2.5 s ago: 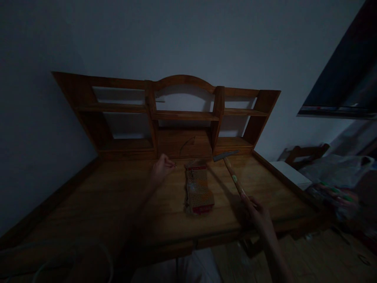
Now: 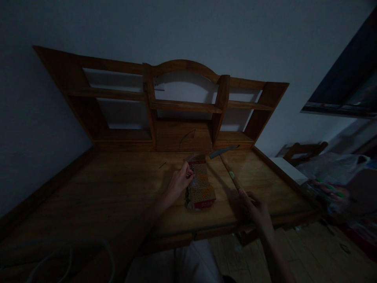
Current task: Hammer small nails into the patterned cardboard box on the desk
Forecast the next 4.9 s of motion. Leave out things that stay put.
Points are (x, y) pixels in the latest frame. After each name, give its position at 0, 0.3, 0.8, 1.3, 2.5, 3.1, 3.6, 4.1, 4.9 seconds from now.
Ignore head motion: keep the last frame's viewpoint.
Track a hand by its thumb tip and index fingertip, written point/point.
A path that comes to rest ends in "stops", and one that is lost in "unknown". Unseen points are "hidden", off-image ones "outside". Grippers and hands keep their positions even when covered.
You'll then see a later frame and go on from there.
wooden-handled hammer: (231, 173) (230, 174) (222, 180) (222, 180) (219, 183) (241, 167) (237, 169) (239, 169) (231, 169)
small nail: (163, 165) (163, 165) (163, 165) (163, 165) (163, 165) hidden hidden hidden (193, 174)
left hand: (193, 176)/(190, 173) (194, 176)/(190, 173) (193, 177)/(190, 174) (193, 177)/(191, 175) (193, 178)/(189, 177) (167, 163)/(166, 162) (163, 164)/(162, 164) unknown
right hand: (242, 193)/(240, 199) (243, 196)/(243, 197) (244, 206)/(250, 199) (242, 207)/(248, 202) (239, 207)/(242, 202) (245, 186)/(245, 197) (238, 189)/(237, 192) (239, 190)/(236, 192) (232, 189)/(234, 193)

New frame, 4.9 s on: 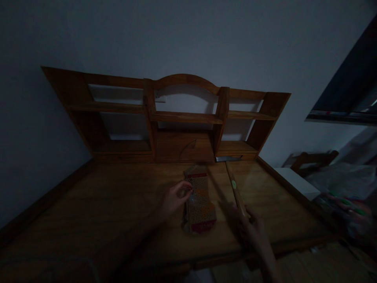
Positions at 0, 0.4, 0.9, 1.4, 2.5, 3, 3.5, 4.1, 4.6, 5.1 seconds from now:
wooden-handled hammer: (234, 185) (232, 185) (232, 185) (231, 186) (232, 186) (244, 203) (232, 195) (226, 199) stops
left hand: (190, 192)/(191, 188) (191, 194)/(192, 192) (191, 195)/(191, 194) (191, 196)/(191, 196) stops
right hand: (235, 208)/(237, 213) (234, 208)/(236, 213) (234, 208)/(236, 213) (233, 209)/(236, 214) (237, 208)/(237, 215) (267, 232)/(280, 224) (254, 223)/(267, 219) (248, 229)/(261, 228) (244, 232)/(258, 230) (244, 230)/(256, 231)

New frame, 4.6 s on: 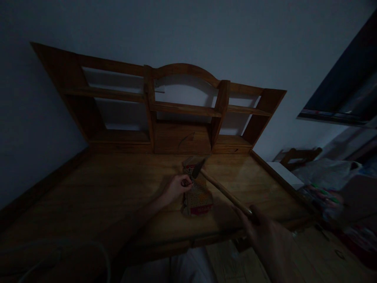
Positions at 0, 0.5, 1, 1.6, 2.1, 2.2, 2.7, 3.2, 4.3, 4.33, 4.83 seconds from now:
wooden-handled hammer: (220, 188) (221, 186) (222, 182) (218, 176) (215, 174) (211, 175) (213, 171) (213, 168) (217, 158) (218, 156) (223, 141)
left hand: (192, 186)/(190, 186) (192, 186)/(190, 186) (193, 186)/(191, 186) (191, 186)/(191, 185) (191, 186)/(191, 185) (191, 186)/(191, 185) (191, 186)/(191, 185) (191, 186)/(191, 185) (189, 178)/(190, 179) (187, 176)/(190, 177) (190, 179)/(195, 167)
right hand: (239, 213)/(251, 211) (239, 211)/(249, 212) (240, 204)/(249, 207) (236, 196)/(246, 201) (232, 190)/(241, 195) (229, 190)/(240, 196) (228, 186)/(239, 193) (228, 183)/(238, 192) (229, 174)/(238, 183) (229, 172)/(238, 181) (229, 155)/(232, 161)

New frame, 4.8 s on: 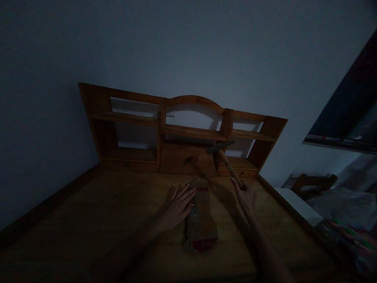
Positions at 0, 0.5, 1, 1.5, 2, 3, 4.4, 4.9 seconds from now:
wooden-handled hammer: (228, 164) (242, 163) (266, 171) (273, 187) (267, 182) (272, 206) (257, 213) (257, 213)
patterned cardboard box: (201, 217) (201, 217) (201, 217) (201, 217) (201, 217) (248, 210) (245, 211) (245, 211)
left hand: (193, 205)/(199, 191) (193, 202)/(195, 185) (185, 183)/(185, 176) (185, 188)/(188, 185) (186, 195)/(191, 190) (246, 230)/(247, 202) (183, 243)/(180, 245) (186, 247)/(183, 247)
right hand: (234, 180)/(237, 187) (241, 182)/(239, 193) (243, 183)/(248, 195) (251, 186)/(254, 197) (250, 186)/(253, 197) (278, 214)/(283, 226) unknown

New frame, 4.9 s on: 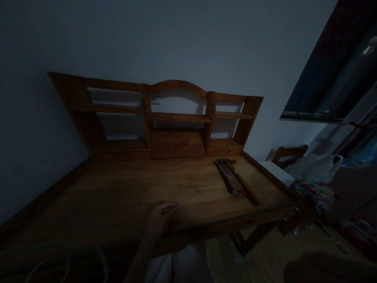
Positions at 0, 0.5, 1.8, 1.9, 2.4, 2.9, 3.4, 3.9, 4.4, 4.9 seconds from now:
left hand: (180, 204)/(179, 208) (174, 189)/(175, 194) (170, 166)/(171, 167) (170, 166)/(171, 167) (170, 166)/(170, 168) (170, 166)/(170, 168) (170, 170)/(169, 175) stops

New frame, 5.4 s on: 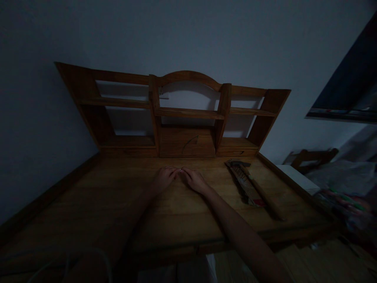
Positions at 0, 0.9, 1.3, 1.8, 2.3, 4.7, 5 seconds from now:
right hand: (184, 174)/(179, 173) (184, 173)/(180, 171) (183, 172)/(181, 170) (183, 173)/(180, 172) (184, 173)/(181, 171) (265, 195)/(264, 189) (264, 194)/(263, 187)

